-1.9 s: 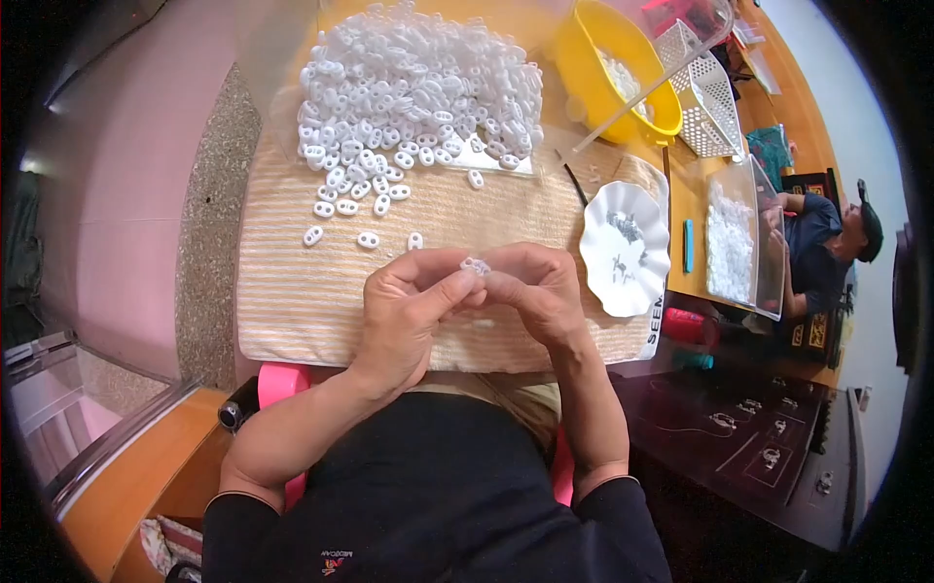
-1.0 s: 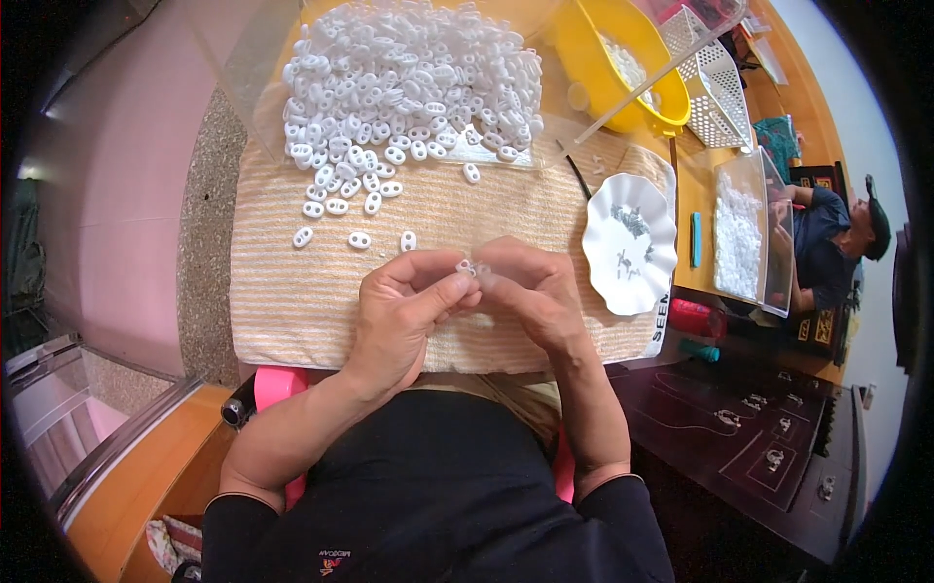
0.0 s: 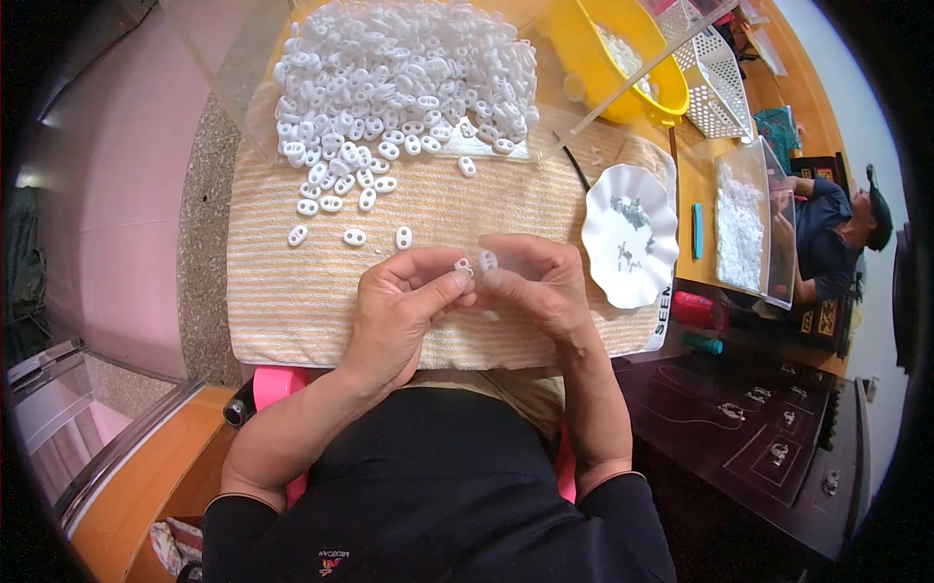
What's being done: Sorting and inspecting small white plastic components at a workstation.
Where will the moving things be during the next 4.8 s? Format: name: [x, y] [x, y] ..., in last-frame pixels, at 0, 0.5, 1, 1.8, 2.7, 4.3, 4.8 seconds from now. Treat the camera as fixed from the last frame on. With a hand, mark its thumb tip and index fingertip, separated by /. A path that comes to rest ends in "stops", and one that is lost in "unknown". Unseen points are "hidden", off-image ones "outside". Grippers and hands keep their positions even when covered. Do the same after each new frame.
white oval two-hole plastic shell: [487, 261] [489, 261] [489, 262] [484, 271] [482, 274] [494, 309] [500, 305]
left hand: [461, 274]/[463, 260] [463, 274]/[467, 261] [464, 275]/[468, 262] [464, 278]/[472, 262] [466, 281]/[474, 268] [487, 314]/[479, 312] [485, 304]/[487, 300]
right hand: [493, 272]/[482, 247] [491, 274]/[481, 247] [488, 280]/[482, 248] [481, 287]/[475, 260] [481, 289]/[475, 264] [495, 332]/[487, 297] [495, 326]/[493, 297]

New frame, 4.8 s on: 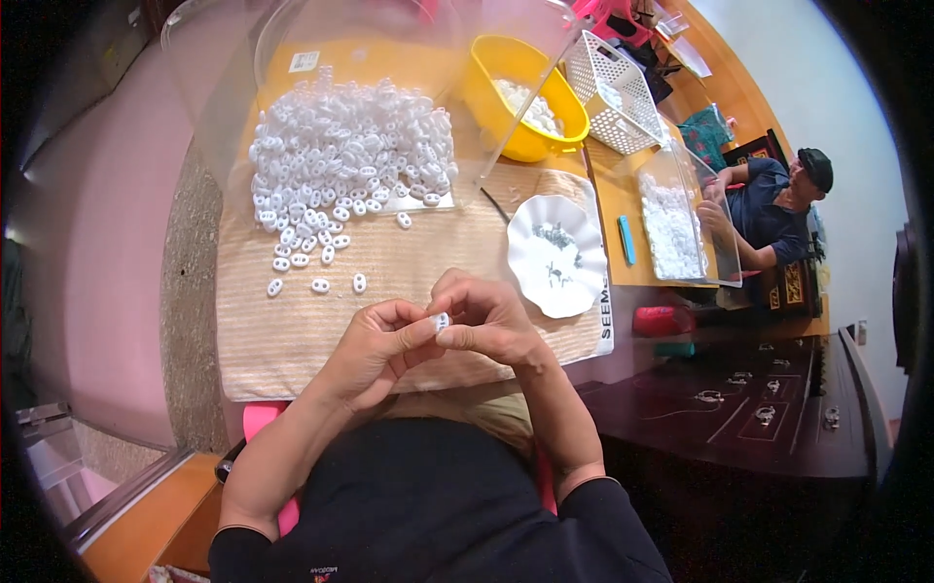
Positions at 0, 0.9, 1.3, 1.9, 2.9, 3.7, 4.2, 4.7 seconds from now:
white oval two-hole plastic shell: [404, 220] [404, 220] [416, 220] hidden [395, 244] stops
small white plastic insert: hidden hidden hidden hidden hidden [419, 307] [429, 318] [436, 326]
left hand: [428, 323]/[430, 320] [426, 314]/[432, 312] [430, 317]/[436, 312] [430, 314]/[436, 311] [419, 304]/[426, 300] [418, 313]/[420, 308] [430, 323]/[428, 311] [439, 331]/[435, 324]
right hand: [439, 340]/[434, 317] [546, 153]/[549, 142] [414, 226]/[417, 217] [414, 238]/[415, 229] [430, 224]/[427, 214] [433, 308]/[420, 305] [559, 279]/[561, 262] [559, 279]/[558, 271]

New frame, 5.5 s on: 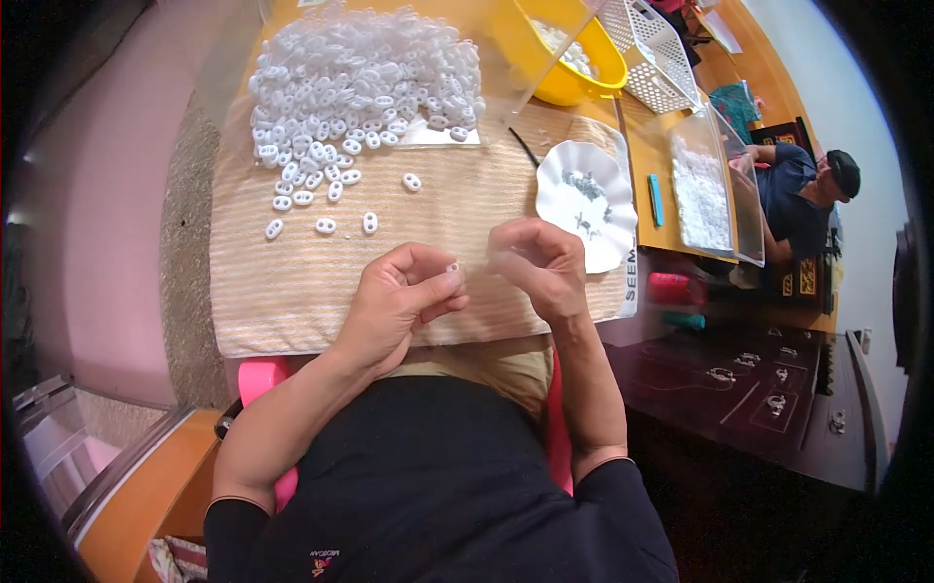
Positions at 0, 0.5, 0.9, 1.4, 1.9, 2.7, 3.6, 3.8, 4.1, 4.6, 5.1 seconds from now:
white oval two-hole plastic shell: [412, 182] [412, 182] [412, 182] [412, 182] [412, 182] [412, 182] [412, 182] [412, 182] [411, 184] [431, 194] [453, 206]
small white plastic insert: [452, 268] [457, 270] [455, 265] [450, 263] [451, 265] [450, 267] [444, 254] [438, 249] stops
tiny metal spring: hidden hidden [459, 262] [459, 261] hidden hidden [452, 248] [448, 245] stops
left hand: [454, 273]/[450, 265] [452, 273]/[446, 267] [451, 273]/[451, 267] [443, 266]/[451, 257] [443, 268]/[449, 259] [447, 273]/[450, 264] [437, 262]/[442, 249] [430, 258]/[433, 243] stops
right hand: [499, 261]/[496, 250] [474, 276]/[474, 265] [471, 280]/[465, 275] [468, 265]/[463, 265] [466, 269]/[462, 268] [463, 268]/[461, 273] [476, 233]/[469, 235] [441, 191]/[439, 178] [419, 190]/[425, 180] [443, 199]/[444, 183] [456, 218]/[454, 197]

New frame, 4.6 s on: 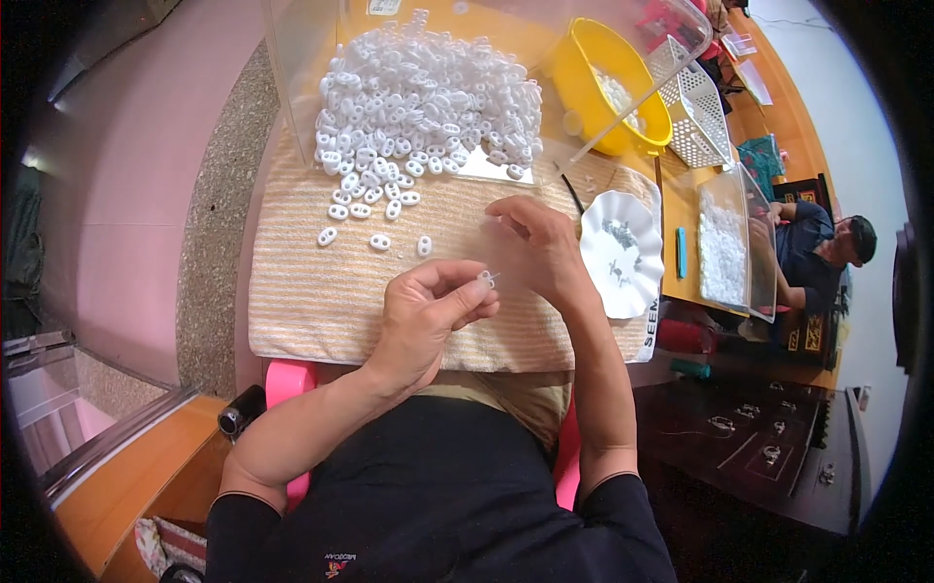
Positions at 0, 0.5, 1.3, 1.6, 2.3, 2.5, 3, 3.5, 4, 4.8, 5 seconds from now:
white oval two-hole plastic shell: [487, 226] [507, 241] [504, 271] [501, 274] [496, 280] [495, 281] [496, 283] [499, 287] [506, 293] [512, 307] [546, 285]
left hand: [479, 285]/[482, 272] [479, 283]/[481, 272] [477, 279]/[480, 272] [476, 282]/[480, 272] [482, 284]/[482, 278] [481, 283]/[483, 279] [481, 286]/[483, 279] [480, 292]/[484, 284] [491, 295]/[488, 293] [500, 312]/[493, 310] [498, 303]/[495, 299]
right hand: [496, 232]/[498, 216] [506, 252]/[506, 232] [500, 289]/[497, 258] [498, 291]/[495, 263] [495, 298]/[488, 274] [495, 299]/[486, 276] [496, 300]/[486, 276] [498, 303]/[488, 282] [506, 308]/[496, 287] [507, 328]/[503, 301] [546, 284]/[555, 275]

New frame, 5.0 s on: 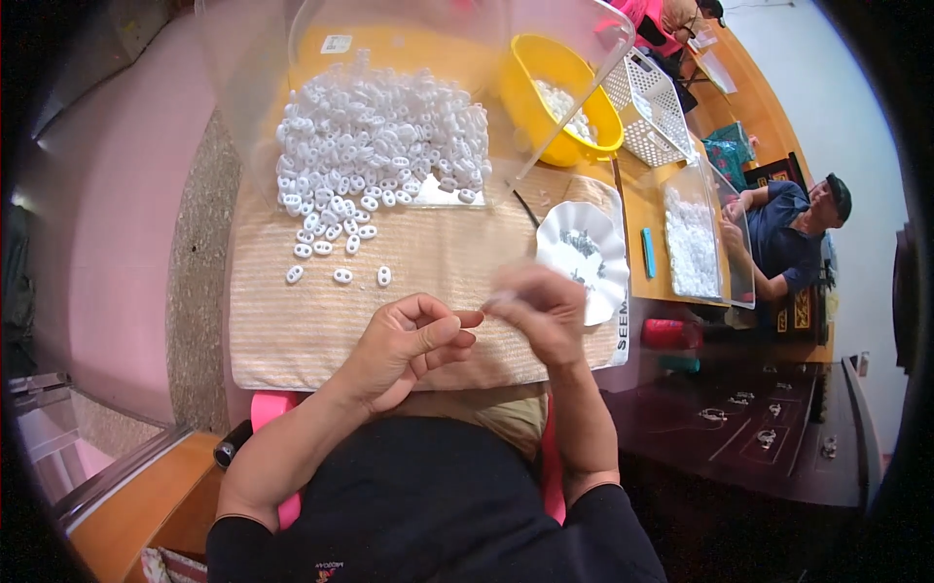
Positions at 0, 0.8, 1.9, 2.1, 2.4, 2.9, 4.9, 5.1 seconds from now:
left hand: [453, 324]/[452, 320] [463, 329]/[464, 324] [463, 327]/[464, 326] [461, 325]/[463, 324] [460, 324]/[463, 322] [461, 323]/[463, 321] [435, 298]/[435, 290] [433, 295]/[435, 294]
right hand: [499, 301]/[506, 291] [458, 226]/[458, 214] [374, 237]/[364, 223] [373, 240]/[361, 223] [409, 221]/[404, 203] [432, 199]/[430, 177] [449, 235]/[448, 225] [448, 292]/[445, 287]

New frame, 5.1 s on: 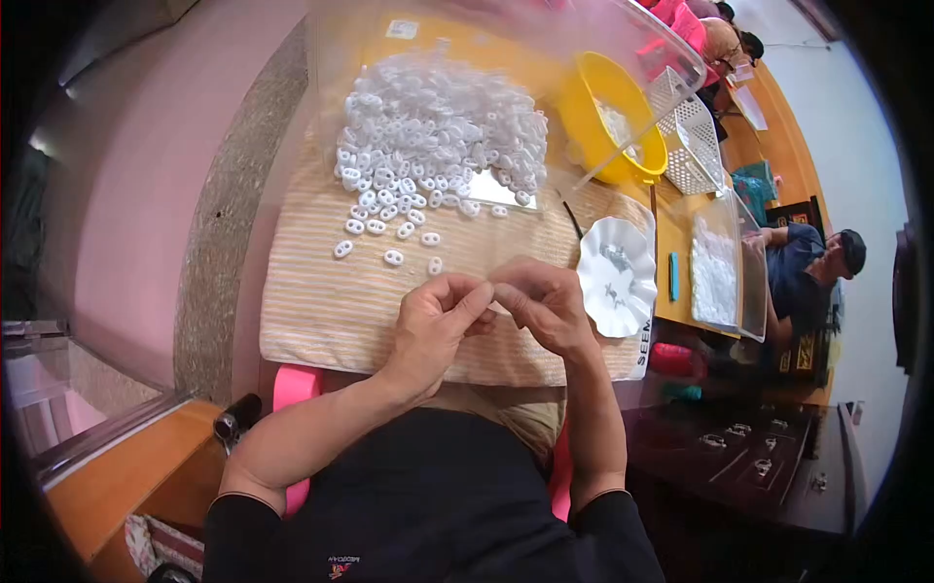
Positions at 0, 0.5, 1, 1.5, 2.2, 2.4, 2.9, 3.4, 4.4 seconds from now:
small white plastic insert: [492, 290] [498, 301] [503, 312] [503, 317] [509, 328] [509, 330] [507, 326] stops
tiny metal spring: hidden hidden hidden hidden hidden hidden [609, 273] [600, 285] [508, 320]
left hand: [484, 290]/[484, 288] [495, 307]/[500, 300] [502, 317]/[502, 309] [502, 322]/[506, 314] [505, 334]/[511, 323] [507, 338]/[512, 327] [505, 329]/[505, 327] [501, 326]/[501, 320] [499, 325]/[501, 316]
right hand: [498, 288]/[494, 283] [510, 303]/[497, 300] [577, 304]/[578, 290] [617, 296]/[621, 280] [613, 284]/[609, 275] [610, 283]/[607, 278] [611, 282]/[611, 272] [602, 290]/[600, 287] [516, 324]/[513, 323]

